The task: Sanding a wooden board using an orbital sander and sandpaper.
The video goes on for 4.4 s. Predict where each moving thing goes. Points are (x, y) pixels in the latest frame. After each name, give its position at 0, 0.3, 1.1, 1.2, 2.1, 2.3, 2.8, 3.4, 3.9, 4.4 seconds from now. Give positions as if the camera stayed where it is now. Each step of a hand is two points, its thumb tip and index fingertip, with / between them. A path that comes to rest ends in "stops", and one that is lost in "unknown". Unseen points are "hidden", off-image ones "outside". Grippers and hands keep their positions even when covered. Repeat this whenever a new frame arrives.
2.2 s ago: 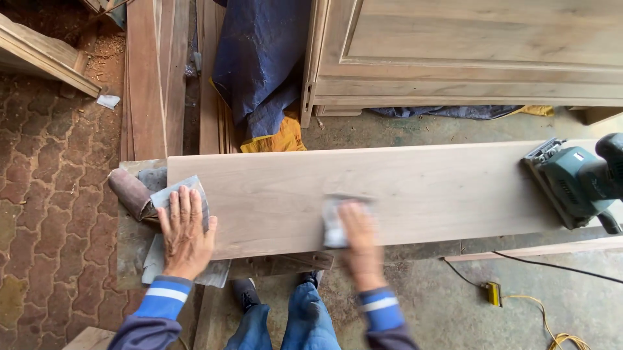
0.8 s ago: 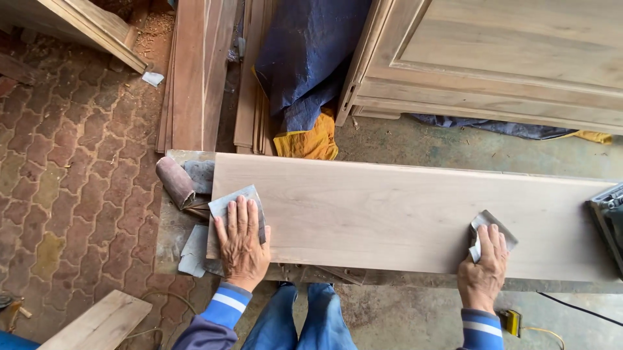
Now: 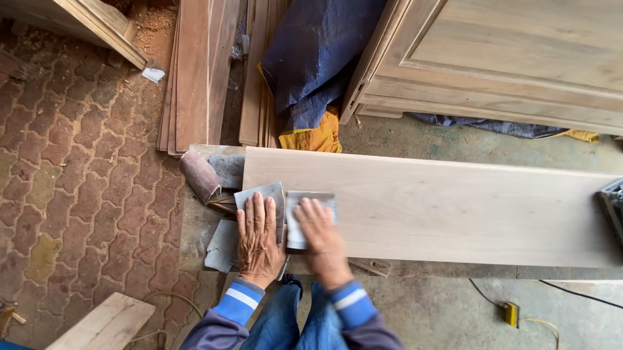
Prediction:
folded pale gray sandpaper: (311, 219) (481, 220) (305, 201) (332, 201) (376, 226) (367, 232) (478, 209) (517, 204) (531, 213) (531, 212)
square blue-gray sandpaper with dark edge: (261, 209) (261, 210) (256, 209) (257, 208) (253, 211) (256, 212) (453, 226) (349, 196) stops
left hand: (286, 227)/(270, 198) (287, 227)/(267, 197) (283, 230)/(263, 199) (283, 231)/(264, 200) (281, 229)/(261, 200) (283, 231)/(263, 200) (459, 251)/(470, 217) (377, 206)/(353, 182) stops
right hand: (337, 234)/(321, 202) (452, 224)/(458, 206) (325, 216)/(315, 181) (348, 218)/(324, 190) (371, 238)/(375, 216) (383, 246)/(362, 220) (488, 227)/(482, 198) (503, 214)/(512, 193) (513, 218)/(519, 203) (513, 219)/(525, 199)

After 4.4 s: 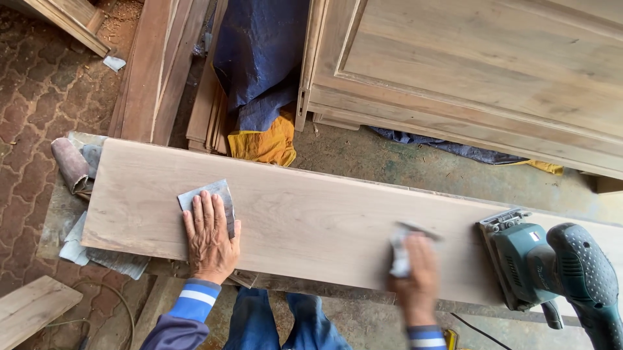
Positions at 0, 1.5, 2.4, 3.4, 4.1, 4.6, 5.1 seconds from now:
folded pale gray sandpaper: (413, 250) (309, 191) (244, 197) (126, 158) (130, 154) (251, 172) (257, 185)
square blue-gray sandpaper with dark edge: (207, 207) (201, 216) (115, 232) (123, 228) (128, 225) stops
left hand: (239, 223)/(214, 196) (225, 229)/(202, 200) (149, 231)/(109, 213) (156, 214)/(114, 212) stops
right hand: (398, 255)/(407, 236) (319, 209)/(296, 187) (258, 211)/(227, 195) (143, 169)/(116, 166) (145, 164)/(116, 160) (261, 180)/(233, 174) (270, 193)/(236, 186)

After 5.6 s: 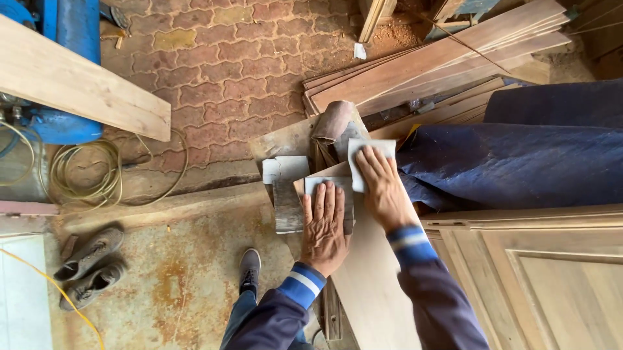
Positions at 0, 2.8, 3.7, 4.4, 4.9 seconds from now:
folded pale gray sandpaper: (371, 163) outside (381, 238) (364, 202) (382, 287)
square blue-gray sandpaper with dark edge: (329, 202) (385, 317) (323, 161) stops
left hand: (350, 229)/(337, 192) (373, 342)/(390, 316) (343, 183)/(335, 150) stops
right hand: (372, 187)/(359, 162) outside (380, 252)/(370, 222) (364, 225)/(357, 194) (372, 297)/(371, 264)

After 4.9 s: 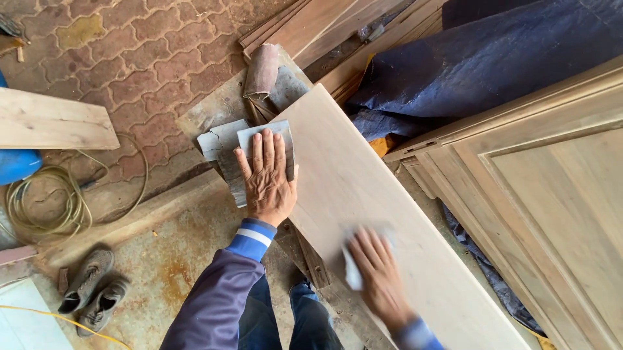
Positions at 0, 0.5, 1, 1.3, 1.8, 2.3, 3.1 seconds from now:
folded pale gray sandpaper: (367, 255) (403, 321) (408, 291) (379, 242) (432, 319) (392, 272) (309, 162)
square blue-gray sandpaper with dark edge: (266, 149) (266, 149) (266, 148) (266, 150) (269, 146) (269, 167) (317, 229)
left hand: (296, 164)/(276, 134) (294, 165)/(275, 135) (295, 166)/(276, 136) (293, 165)/(275, 135) (296, 165)/(278, 135) (297, 186)/(278, 152) (326, 252)/(326, 226)
right hand: (361, 266)/(350, 236) (389, 322)/(380, 297) (402, 306)/(393, 275) (381, 254)/(365, 225) (417, 326)/(413, 299) (386, 277)/(376, 253) (314, 176)/(290, 148)

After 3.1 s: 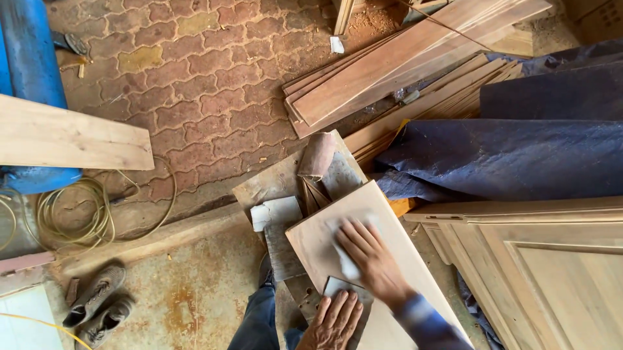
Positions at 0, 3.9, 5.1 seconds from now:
folded pale gray sandpaper: (355, 244) outside (403, 265)
square blue-gray sandpaper with dark edge: (348, 303) (321, 220) (313, 239)
left hand: (354, 330)/(357, 304) (354, 245)/(347, 212) (337, 260)/(321, 223)
right hand: (356, 257)/(340, 228) outside (399, 273)/(390, 244)

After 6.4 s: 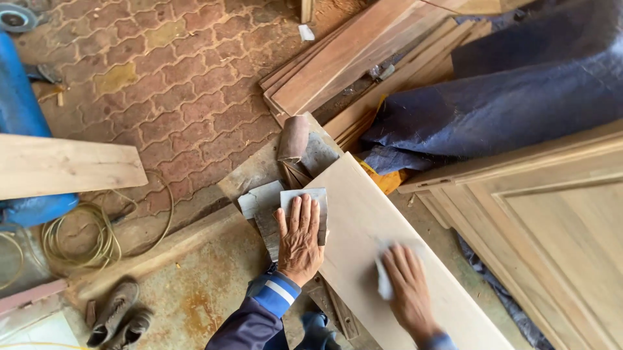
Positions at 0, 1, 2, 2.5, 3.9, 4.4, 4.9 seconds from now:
folded pale gray sandpaper: (398, 267) (426, 342) (336, 253) (378, 309) outside outside (372, 303)
square blue-gray sandpaper with dark edge: (304, 214) (298, 204) (302, 204) (302, 202) (307, 204) (305, 204) (297, 201)
left hand: (326, 231)/(314, 200) (315, 231)/(311, 199) (316, 231)/(313, 199) (315, 229)/(313, 198) (318, 231)/(315, 199) (316, 232)/(313, 199) (313, 227)/(304, 193)
right hand: (388, 284)/(383, 249) outside/(424, 326) (338, 280)/(351, 244) (358, 321)/(391, 303) outside outside (380, 331)/(394, 296)

